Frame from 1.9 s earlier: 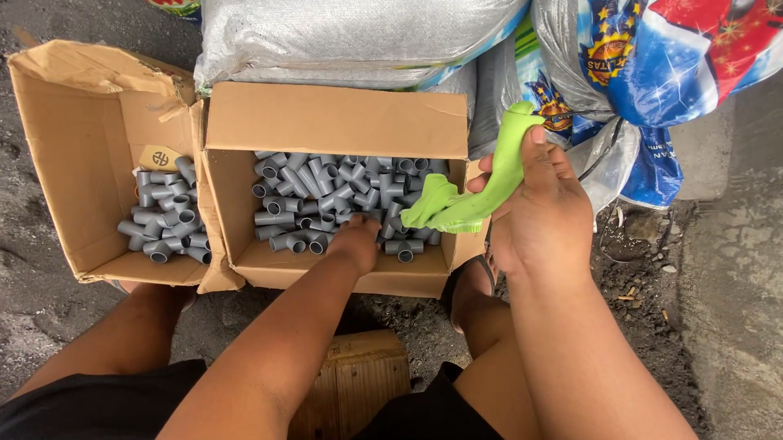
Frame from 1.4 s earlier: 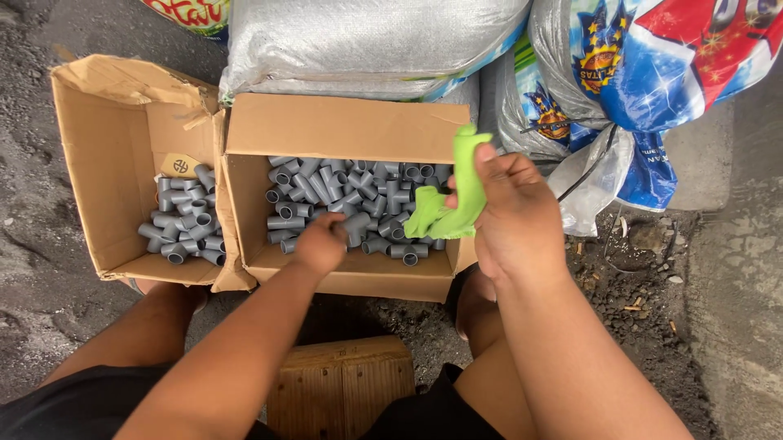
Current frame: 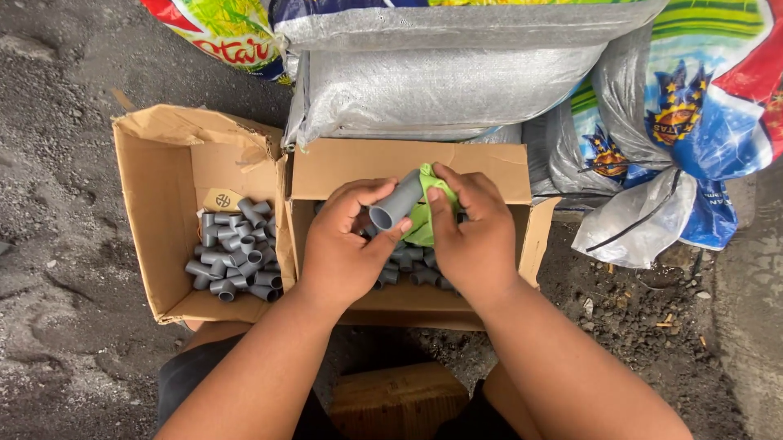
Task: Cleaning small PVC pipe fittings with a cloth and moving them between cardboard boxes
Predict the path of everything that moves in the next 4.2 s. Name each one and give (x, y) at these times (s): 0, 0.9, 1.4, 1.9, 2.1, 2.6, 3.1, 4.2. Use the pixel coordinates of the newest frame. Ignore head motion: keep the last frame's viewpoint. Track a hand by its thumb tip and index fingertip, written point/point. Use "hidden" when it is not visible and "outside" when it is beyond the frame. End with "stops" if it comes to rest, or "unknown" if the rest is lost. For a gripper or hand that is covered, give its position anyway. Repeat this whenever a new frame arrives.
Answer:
lime green cloth: (427, 208) (426, 228) (412, 219) (404, 226) (393, 228) (402, 235) (403, 235) (402, 223)
gray PVC tee fitting: (396, 202) (400, 214) (390, 214) (381, 206) (378, 205) (376, 213) (374, 229) (368, 229)
left hand: (406, 223)/(390, 190) (401, 227)/(388, 211) (393, 222)/(380, 209) (382, 224)/(366, 209) (378, 222)/(369, 200) (393, 218)/(387, 194) (394, 226)/(394, 214) (397, 227)/(395, 221)
right hand: (432, 198)/(425, 175) (437, 211)/(428, 190) (422, 208)/(413, 182) (399, 222)/(398, 202) (386, 228)/(385, 211) (396, 213)/(402, 203) (499, 177)/(425, 153) (479, 182)/(391, 176)

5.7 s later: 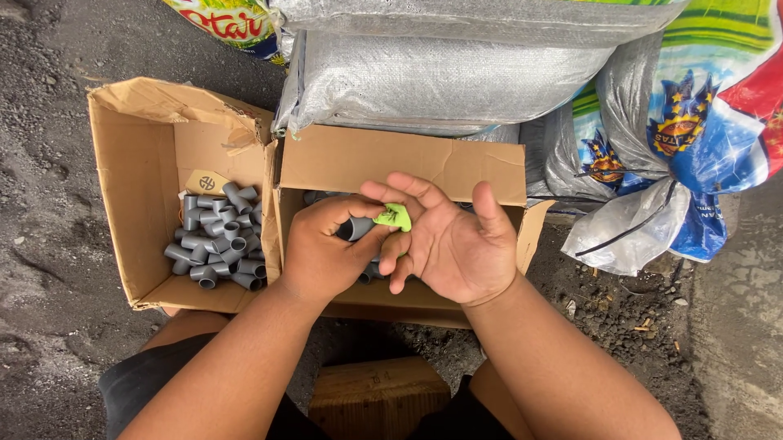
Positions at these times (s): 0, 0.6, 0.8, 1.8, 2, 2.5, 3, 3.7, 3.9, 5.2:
lime green cloth: (393, 219) (394, 235) (390, 242) (403, 240) (378, 229) (386, 255) (383, 272) (395, 288) (383, 293) (381, 263)
gray PVC tee fitting: (357, 227) (363, 240) (361, 231) (370, 208) (368, 207) (366, 208) (355, 225) (373, 276) (362, 281) (356, 248)
left hand: (389, 219)/(386, 213) (383, 238)/(392, 230) (381, 227)/(384, 219) (375, 222)/(377, 192) (368, 227)/(370, 181) (373, 226)/(365, 190) (363, 237)/(358, 205) (381, 279)/(378, 256) (379, 280)/(374, 260) (362, 246)/(363, 238)
right hand: (484, 189)/(391, 181) (492, 202)/(382, 192) (480, 207)/(425, 183) (409, 213)/(413, 198) (384, 236)/(371, 213) (405, 237)/(400, 203) (395, 242)/(385, 208) (401, 272)/(402, 257) (385, 287)/(380, 267) (388, 251)/(378, 230)

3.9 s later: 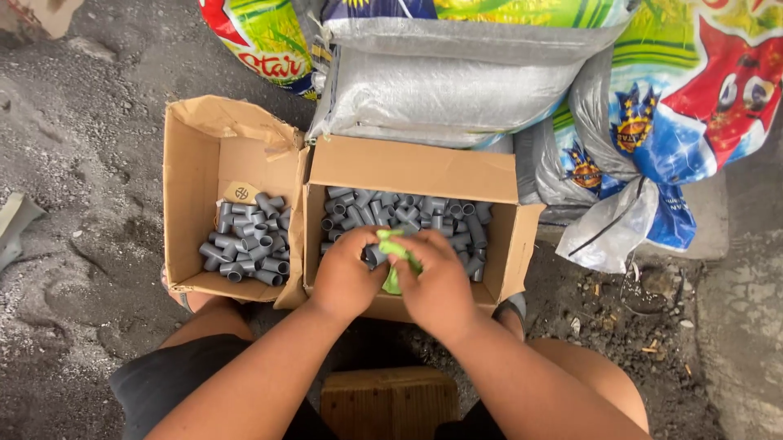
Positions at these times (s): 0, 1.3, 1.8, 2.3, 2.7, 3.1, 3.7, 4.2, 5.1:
lime green cloth: (394, 258) (392, 232) (402, 235) (396, 233) (401, 236) (402, 241) (393, 242) (403, 252) (403, 259)
gray PVC tee fitting: (376, 254) (372, 222) (383, 217) (377, 224) (389, 227) (389, 236) (383, 222) (382, 243) (377, 239)
left hand: (390, 253)/(386, 236) (376, 222)/(378, 211) (377, 223)/(374, 219) (378, 224)/(376, 225) (386, 231)/(383, 235) (382, 243)/(381, 240) (388, 239)/(375, 213) (381, 233)/(380, 233) (373, 223)/(369, 232)
right hand: (395, 253)/(392, 235) (399, 222)/(391, 204) (413, 212)/(405, 193) (400, 223)/(389, 207) (407, 214)/(395, 200) (402, 224)/(388, 213) (397, 233)/(388, 216) (406, 237)/(399, 222) (402, 244)/(398, 237)

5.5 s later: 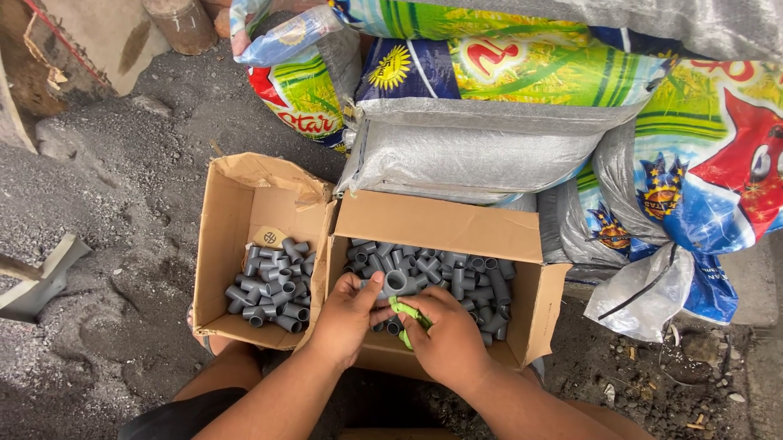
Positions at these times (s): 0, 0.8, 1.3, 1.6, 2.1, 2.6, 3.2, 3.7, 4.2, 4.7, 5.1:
lime green cloth: (406, 319) (411, 320) (411, 326) (413, 324) (406, 335) (411, 319) (413, 326) (410, 318) (410, 325) (394, 316) (389, 314)
gray PVC tee fitting: (394, 287) (390, 318) (388, 319) (390, 321) (385, 309) (388, 318) (388, 320) (384, 310) (386, 298) (362, 293) (362, 290)
left hand: (378, 275)/(359, 294) (393, 287)/(360, 310) (399, 285)/(367, 314) (405, 293)/(375, 320) (402, 295)/(366, 315) (385, 279)/(369, 309) (380, 281)/(374, 304) (372, 275)/(370, 293) (381, 274)/(370, 286) (355, 267)/(346, 282) (367, 272)/(346, 278)
right hand: (403, 313)/(399, 299) (407, 315)/(406, 301) (408, 323)/(405, 317) (408, 325)/(403, 313) (403, 321)/(396, 324) (411, 317)/(413, 304) (414, 317)/(405, 298) (411, 311)/(407, 295) (412, 309)/(414, 298) (390, 303)/(379, 294) (388, 305)/(403, 302)

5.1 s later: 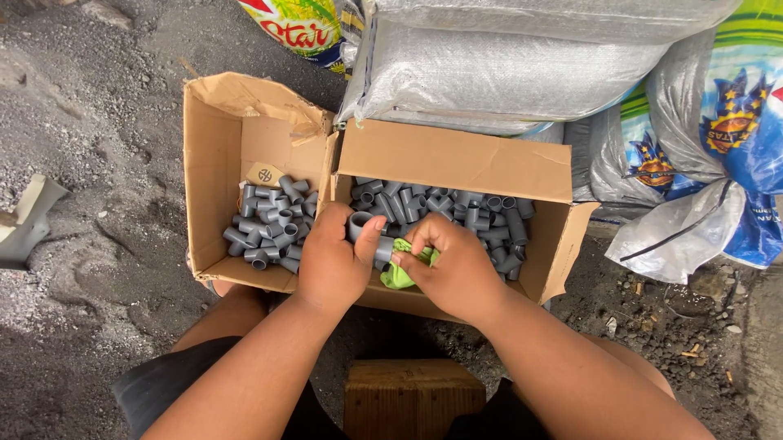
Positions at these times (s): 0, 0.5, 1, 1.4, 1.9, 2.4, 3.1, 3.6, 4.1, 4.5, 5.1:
lime green cloth: (404, 265) (415, 258) (427, 266) (424, 263) (465, 248) (636, 257) (567, 270) (526, 293) (535, 273) (548, 268) (578, 277)
gray PVC tee fitting: (372, 238) (387, 244) (351, 241) (278, 228) hidden hidden hidden hidden hidden hidden hidden
left hand: (376, 219)/(353, 225) (388, 221)/(370, 232) (335, 211)/(348, 226) (274, 211)/(278, 226) (351, 231)/(341, 223) (440, 269)/(434, 255) (574, 281)/(567, 244) (502, 273)/(515, 276) (561, 324)/(524, 248) (541, 290)/(536, 249) (548, 271)/(541, 254)
right hand: (403, 256)/(419, 253) (417, 264)/(433, 261) (442, 248)/(449, 241) (437, 242)/(442, 234) (510, 226)/(526, 211) (666, 250)/(684, 212) (574, 259)/(571, 246) (544, 276)/(547, 269) (529, 280)/(528, 266) (574, 254)/(559, 240) (591, 258)/(562, 259)

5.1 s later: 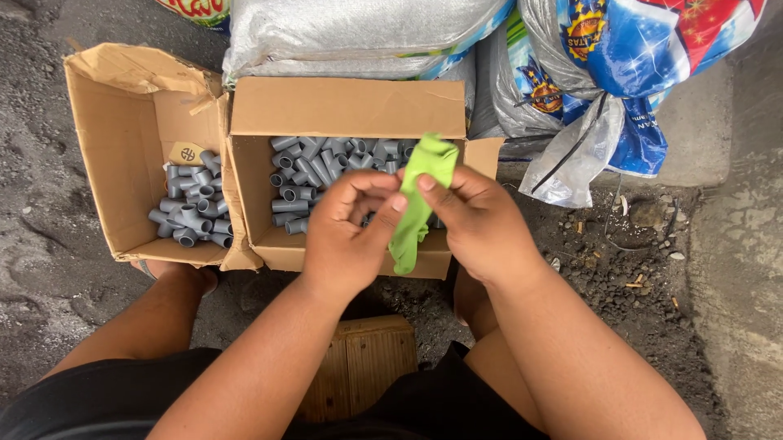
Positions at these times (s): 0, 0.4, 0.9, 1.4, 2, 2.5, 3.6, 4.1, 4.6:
lime green cloth: (420, 196) (464, 189) (453, 186) (439, 184) (417, 181) (405, 182) (324, 191) (296, 118) (305, 175)
gray PVC tee fitting: hidden hidden hidden hidden hidden (360, 193) (292, 140) (282, 117) (299, 142)
left hand: (399, 195)/(392, 179) (357, 207)/(353, 206) (361, 218)/(352, 194) (361, 217)/(354, 191) (354, 228)/(355, 210) (351, 207)/(346, 181) (290, 155)/(290, 138) (292, 131)/(293, 110) (281, 133)/(301, 151)
right hand: (424, 173)/(408, 181) (472, 169)/(500, 134) (439, 197)/(467, 152) (438, 198)/(451, 190) (410, 199)/(425, 183) (397, 202)/(419, 191) (336, 140)/(329, 139) (287, 158)/(286, 122) (282, 207)/(307, 138)

